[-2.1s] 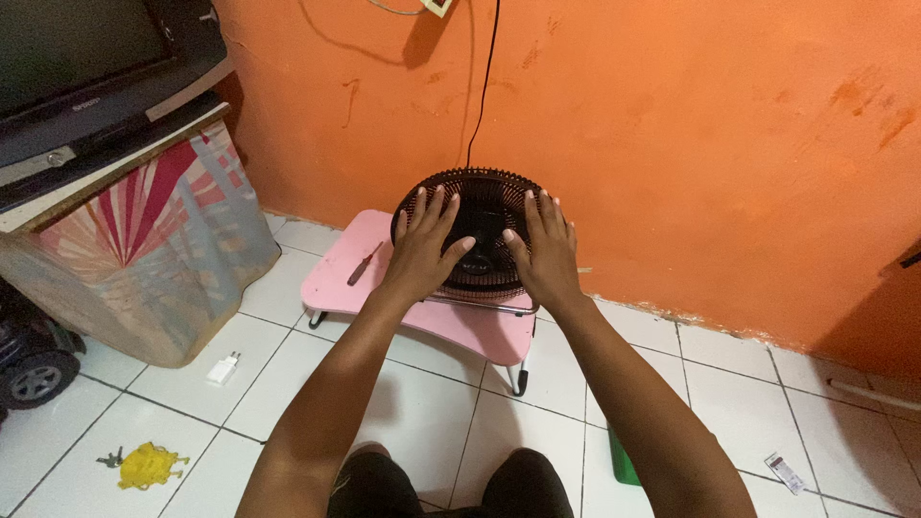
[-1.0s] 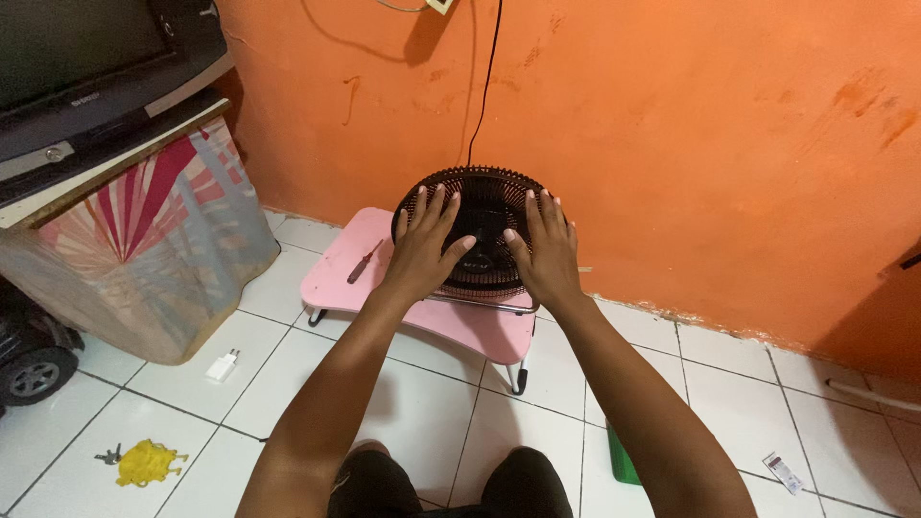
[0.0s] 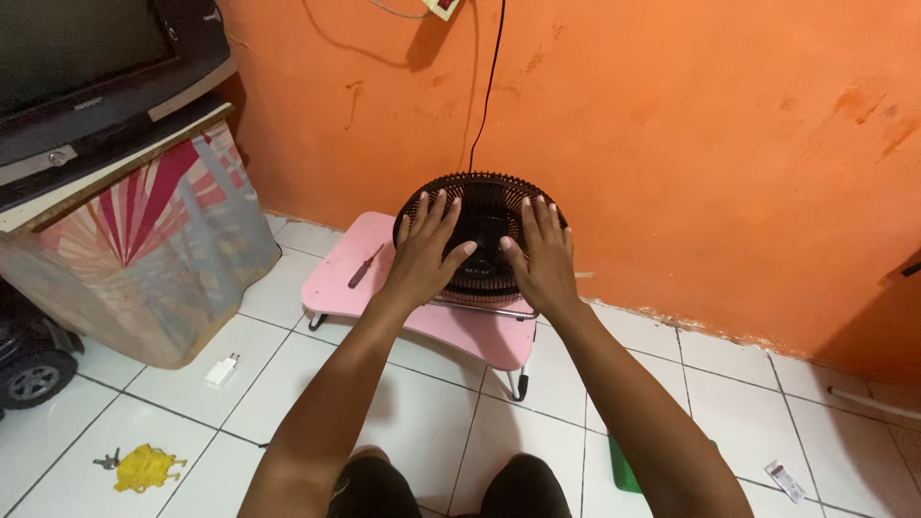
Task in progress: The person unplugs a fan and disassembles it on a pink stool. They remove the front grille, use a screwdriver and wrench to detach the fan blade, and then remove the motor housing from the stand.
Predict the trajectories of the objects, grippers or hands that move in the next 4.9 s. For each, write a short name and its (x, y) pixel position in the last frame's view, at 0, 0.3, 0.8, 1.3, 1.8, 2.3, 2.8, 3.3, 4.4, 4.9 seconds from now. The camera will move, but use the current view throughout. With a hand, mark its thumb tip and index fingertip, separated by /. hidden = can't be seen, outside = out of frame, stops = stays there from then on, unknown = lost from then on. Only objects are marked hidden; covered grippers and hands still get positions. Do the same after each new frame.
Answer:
black electric fan: (481, 239) (478, 232) (484, 141) (484, 141) (484, 141) (484, 141) (484, 141) (484, 141) (487, 234) (495, 237)
black power plug with cord: hidden hidden outside outside outside outside outside (476, 100) hidden hidden
left hand: (473, 246)/(456, 201) (467, 235)/(451, 193) (449, 149)/(439, 116) (474, 49)/(462, 13) (457, 20)/outside (453, 15)/outside (443, 18)/outside (463, 151)/(458, 138) (480, 215)/(467, 184) (454, 227)/(434, 194)
right hand: (506, 239)/(529, 201) (494, 233)/(516, 195) (467, 130)/(486, 105) (493, 36)/(516, 19) (490, 15)/(499, 5) outside/(499, 7) (511, 18)/(508, 28) (489, 145)/(492, 141) (493, 206)/(503, 183) (508, 197)/(514, 177)

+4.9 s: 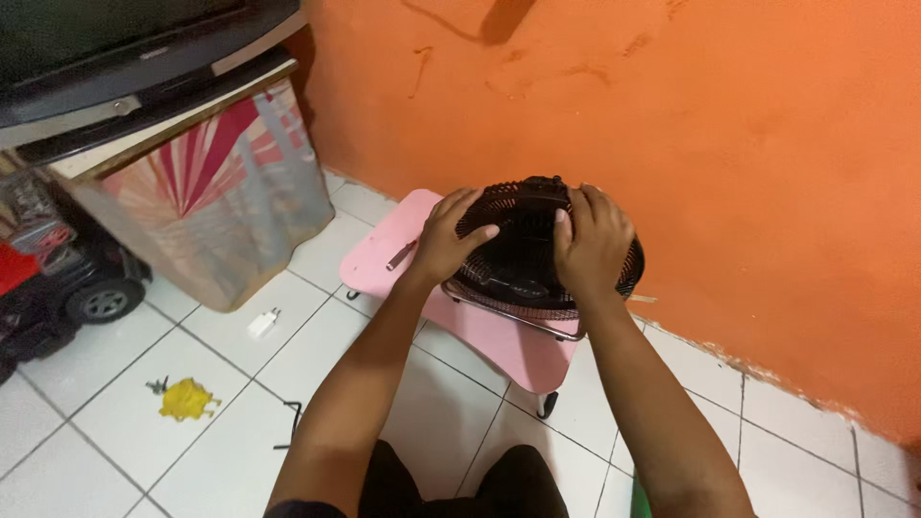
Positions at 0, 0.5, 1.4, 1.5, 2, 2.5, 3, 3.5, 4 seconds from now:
black electric fan: (538, 250) (531, 258) (520, 234) stops
red-handled screwdriver: (401, 253) (401, 253) (412, 238) (412, 242) (392, 271) (464, 274) (491, 287) (498, 283) (479, 266)
left hand: (494, 230)/(480, 188) (450, 238)/(436, 208) (361, 267)/(357, 247) (361, 272)/(358, 252) (373, 255)/(368, 244) (451, 265)/(464, 279) (486, 277)/(500, 293) (493, 278)/(506, 294) (475, 268)/(491, 273)
right hand: (561, 211)/(573, 187) (496, 233)/(499, 197) (382, 260)/(396, 249) (388, 257)/(401, 249) (389, 298)/(391, 270) (449, 283)/(444, 282) (478, 298)/(472, 307) (487, 303)/(480, 306) (489, 327)/(499, 306)

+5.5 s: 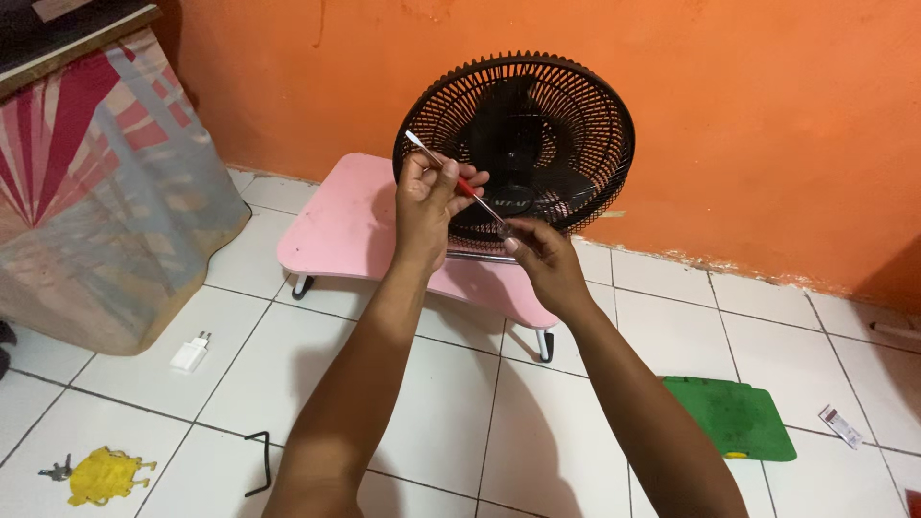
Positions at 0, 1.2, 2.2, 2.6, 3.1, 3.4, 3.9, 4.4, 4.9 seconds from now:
black electric fan: (514, 150) (514, 150) (514, 150) (514, 150) (505, 161) (507, 159) (507, 161) stops
red-handled screwdriver: (466, 189) (511, 222) (520, 213) (558, 172) (569, 125) (570, 121) (564, 122) (560, 124) (569, 111)
left hand: (450, 162)/(446, 163) (513, 203)/(508, 217) (522, 194)/(527, 209) (524, 170)/(506, 147) (535, 104)/(514, 59) (538, 105)/(514, 58) (537, 108)/(522, 84) (542, 156)/(521, 92) (542, 159)/(520, 99)
right hand: (509, 243)/(506, 225) (523, 234)/(521, 231) (537, 230)/(532, 225) (566, 197)/(565, 186) (574, 151)/(582, 131) (571, 152)/(577, 123) (566, 150)/(568, 124) (562, 154)/(566, 125) (579, 123)/(574, 109)

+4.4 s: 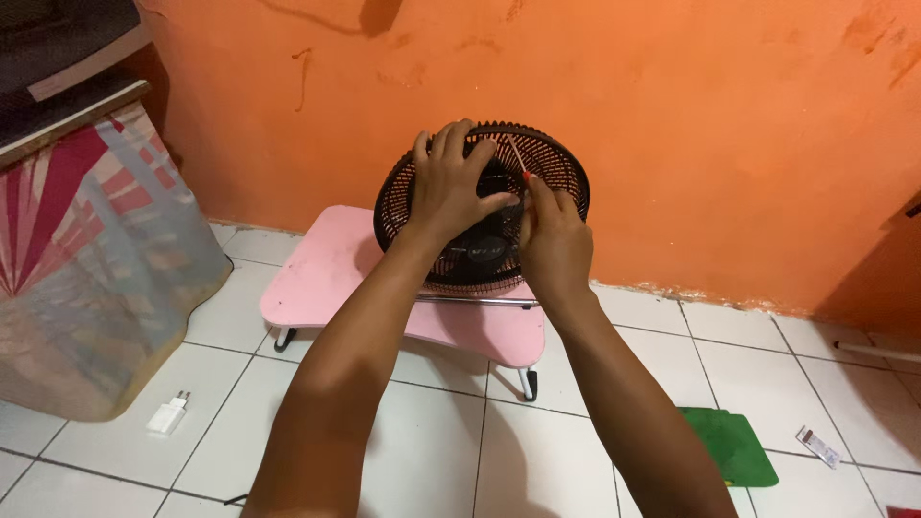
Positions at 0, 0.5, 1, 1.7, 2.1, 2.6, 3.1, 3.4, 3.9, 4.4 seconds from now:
red-handled screwdriver: (525, 174) (532, 163) (540, 150) (529, 169) (527, 159) (522, 160) (537, 149) (529, 149) (544, 166) (536, 163)
left hand: (512, 202)/(489, 146) (512, 204)/(488, 152) (513, 204)/(490, 152) (492, 140)/(482, 128) (489, 144)/(482, 132) (489, 145)/(479, 131) (492, 151)/(484, 130) (498, 165)/(494, 138) (493, 155)/(486, 130) (506, 145)/(484, 126)
right hand: (529, 201)/(531, 175) (542, 174)/(537, 161) (554, 153)/(546, 151) (530, 202)/(531, 171) (535, 182)/(533, 164) (537, 194)/(531, 175) (545, 162)/(542, 157) (530, 159)/(524, 157) (558, 186)/(550, 167) (544, 200)/(541, 165)

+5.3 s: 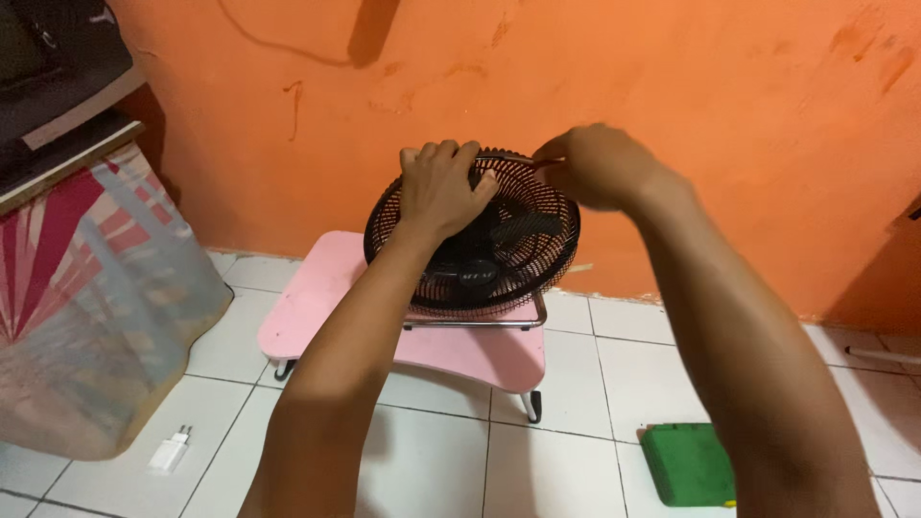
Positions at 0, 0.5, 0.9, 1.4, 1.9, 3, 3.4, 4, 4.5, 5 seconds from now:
red-handled screwdriver: (545, 163) (556, 179) (544, 212) (530, 198) (573, 218) (583, 201) (565, 205) (558, 198) (574, 191) (601, 197)
left hand: (489, 176)/(472, 150) (494, 195)/(473, 152) (496, 190)/(482, 146) (500, 192)/(491, 159) (514, 185)/(504, 143) (540, 197)/(511, 174) (541, 190)/(510, 165) (538, 194)/(503, 176) (535, 203)/(505, 175) (538, 210)/(511, 173)
right hand: (544, 176)/(537, 165) (559, 183)/(548, 171) (559, 239)/(557, 212) (540, 224)/(537, 208) (576, 236)/(571, 218) (591, 205)/(580, 198) (569, 226)/(565, 201) (571, 236)/(563, 198) (591, 202)/(564, 193) (604, 203)/(578, 193)

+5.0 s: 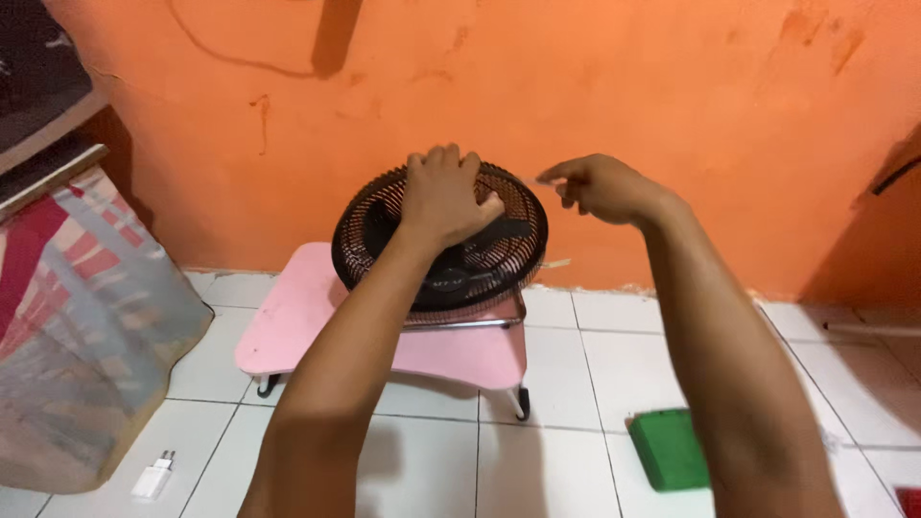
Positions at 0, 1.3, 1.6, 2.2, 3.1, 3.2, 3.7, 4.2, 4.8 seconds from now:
black electric fan: (440, 240) (437, 230) (440, 235) (449, 228) (441, 221) stops
red-handled screwdriver: (554, 181) (540, 271) (541, 275) (555, 287) (371, 289) (355, 285) (352, 288) (356, 295) (347, 289)
left hand: (494, 198)/(466, 163) (540, 228)/(513, 194) (542, 235)/(512, 204) (551, 228)/(540, 194) (332, 250)/(325, 233) (337, 254)/(329, 236) (342, 267)/(337, 243) (345, 269)/(340, 244) (344, 272)/(340, 250)
right hand: (557, 187)/(533, 179) (534, 280)/(533, 262) (538, 280)/(533, 263) (558, 292)/(547, 278) (377, 304)/(366, 271) (362, 310)/(356, 277) (351, 297)/(350, 267) (354, 309)/(352, 284) (346, 295)/(345, 280)

